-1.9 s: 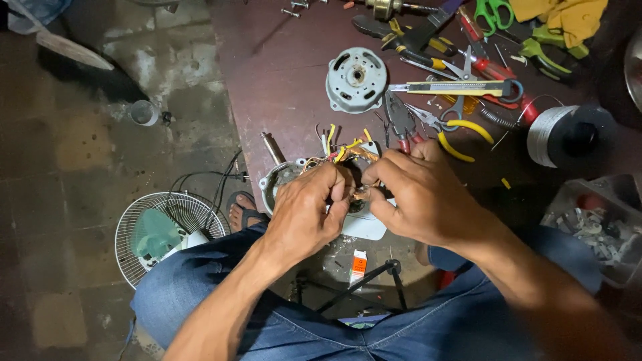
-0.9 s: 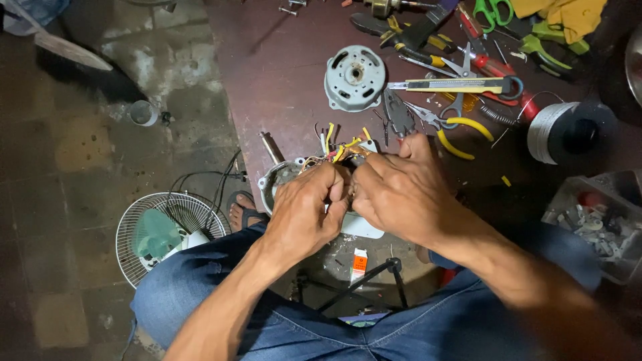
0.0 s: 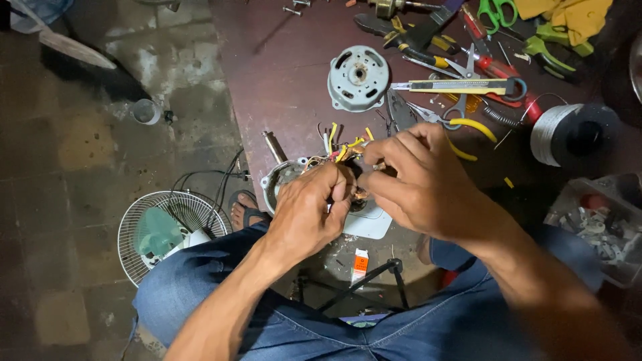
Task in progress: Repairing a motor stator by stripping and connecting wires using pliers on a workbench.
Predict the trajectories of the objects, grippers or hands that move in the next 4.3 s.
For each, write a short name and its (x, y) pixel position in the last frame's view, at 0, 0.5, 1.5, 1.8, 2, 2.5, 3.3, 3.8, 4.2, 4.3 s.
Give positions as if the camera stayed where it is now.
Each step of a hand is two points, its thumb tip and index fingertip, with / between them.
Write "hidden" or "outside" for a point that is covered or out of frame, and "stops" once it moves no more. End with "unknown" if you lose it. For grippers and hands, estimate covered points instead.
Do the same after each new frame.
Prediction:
right hand: (368, 177)/(381, 189) (363, 166)/(369, 186) (365, 171)/(367, 188) (366, 180)/(366, 180) (369, 183)/(368, 183) (371, 187)/(375, 181) (370, 182)/(370, 190) (370, 180)/(376, 193) (371, 184)/(371, 189) (370, 183)/(368, 189)

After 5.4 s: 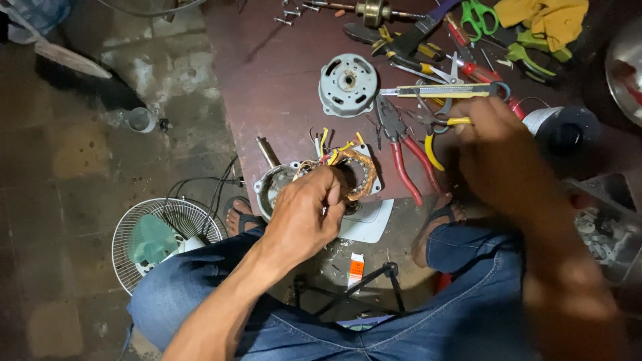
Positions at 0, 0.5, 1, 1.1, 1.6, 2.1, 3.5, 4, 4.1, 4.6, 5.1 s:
yellow-handled needle-nose pliers: (435, 126) (416, 166) (396, 177) (396, 178) (395, 180) (400, 200) (392, 216) stops
right hand: (472, 129)/(453, 117) (401, 190)/(416, 169) (423, 181)/(383, 157) (425, 184)/(385, 162) (426, 185)/(385, 166) (419, 214)/(400, 181) (405, 234)/(407, 231) (404, 240)/(410, 243) (397, 236)/(388, 199) (398, 235)/(387, 205) (399, 225)/(404, 230)

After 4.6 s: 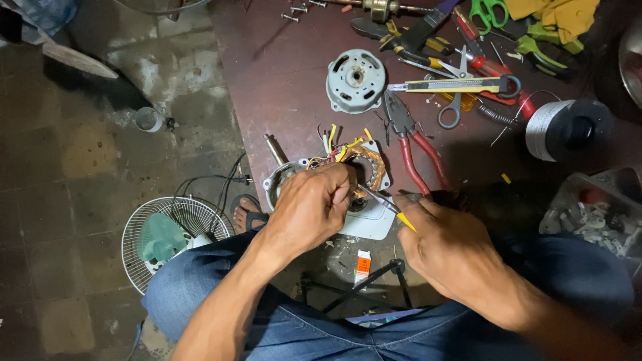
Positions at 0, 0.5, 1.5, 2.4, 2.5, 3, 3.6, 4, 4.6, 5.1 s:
yellow-handled needle-nose pliers: (399, 212) (400, 209) (393, 180) (392, 165) (394, 162) (400, 162) (413, 163) (411, 170) (400, 171) (392, 173)
right hand: (408, 230)/(397, 201) (409, 220)/(414, 226) (388, 198)/(421, 187) (387, 164)/(404, 162) (389, 163)/(404, 162) (398, 166)/(412, 166) (413, 168)/(429, 186) (435, 185)/(411, 163) (413, 176)/(401, 161) (409, 166)/(401, 166)

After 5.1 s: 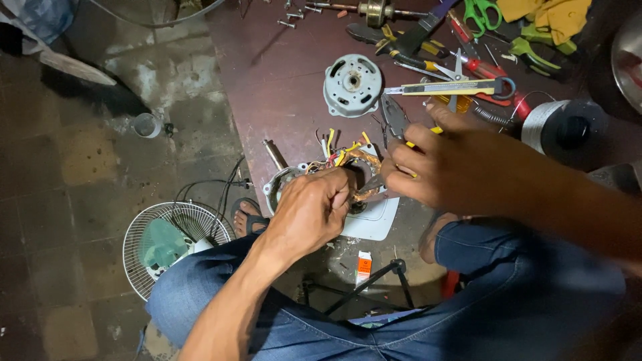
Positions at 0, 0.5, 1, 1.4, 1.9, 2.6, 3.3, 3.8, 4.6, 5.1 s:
yellow-handled needle-nose pliers: (391, 175) (390, 176) (389, 177) (382, 180) (384, 172) (398, 167) (404, 189) (407, 204) (403, 221) (416, 217)
left hand: (331, 204)/(326, 210) (333, 202)/(326, 210) (332, 205)/(325, 209) (335, 204)/(328, 209) (333, 204)/(330, 211) (334, 203)/(327, 209) (342, 204)/(332, 210) stops
right hand: (408, 169)/(399, 169) (404, 167)/(396, 166) (402, 171)/(396, 171) (400, 165)/(394, 170) (407, 184)/(385, 165) (413, 170)/(426, 172) (412, 208)/(420, 213) (400, 213)/(406, 222) (392, 217)/(416, 242) (408, 214)/(435, 250)

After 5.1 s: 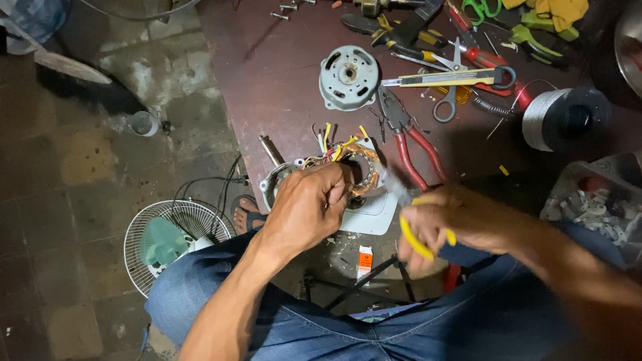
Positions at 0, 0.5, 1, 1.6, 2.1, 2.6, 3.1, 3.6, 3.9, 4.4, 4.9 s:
yellow-handled needle-nose pliers: (410, 212) (444, 125) (442, 134) stops
left hand: (340, 197)/(327, 205) (327, 194)/(319, 204) (338, 195)/(328, 203) stops
right hand: (403, 209)/(431, 245) (438, 130)/(465, 145) (357, 182)/(363, 181) (352, 183)/(361, 182) (355, 180)/(371, 184) (368, 186)/(372, 185) (359, 185)/(367, 185) (362, 183)/(366, 183) (364, 181)/(365, 179) (351, 180)/(361, 186) (353, 176)/(366, 182)

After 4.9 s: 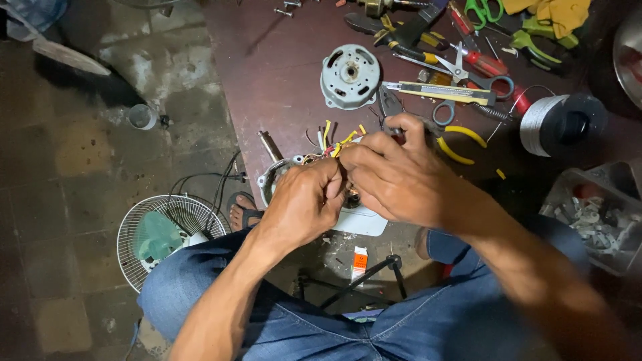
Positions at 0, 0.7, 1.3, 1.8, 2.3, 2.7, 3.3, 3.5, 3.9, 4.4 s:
yellow-handled needle-nose pliers: (442, 134) (442, 134) (445, 135) (446, 135) (460, 147) (428, 172) (399, 185) stops
right hand: (353, 175)/(365, 180) (362, 183)/(369, 183) (408, 162)/(413, 146) (455, 163)/(442, 135) (444, 162)/(463, 153) (432, 173)/(423, 158) (406, 185)/(389, 173) (406, 181)/(391, 168) (405, 183)/(388, 171) (406, 197)/(392, 182)

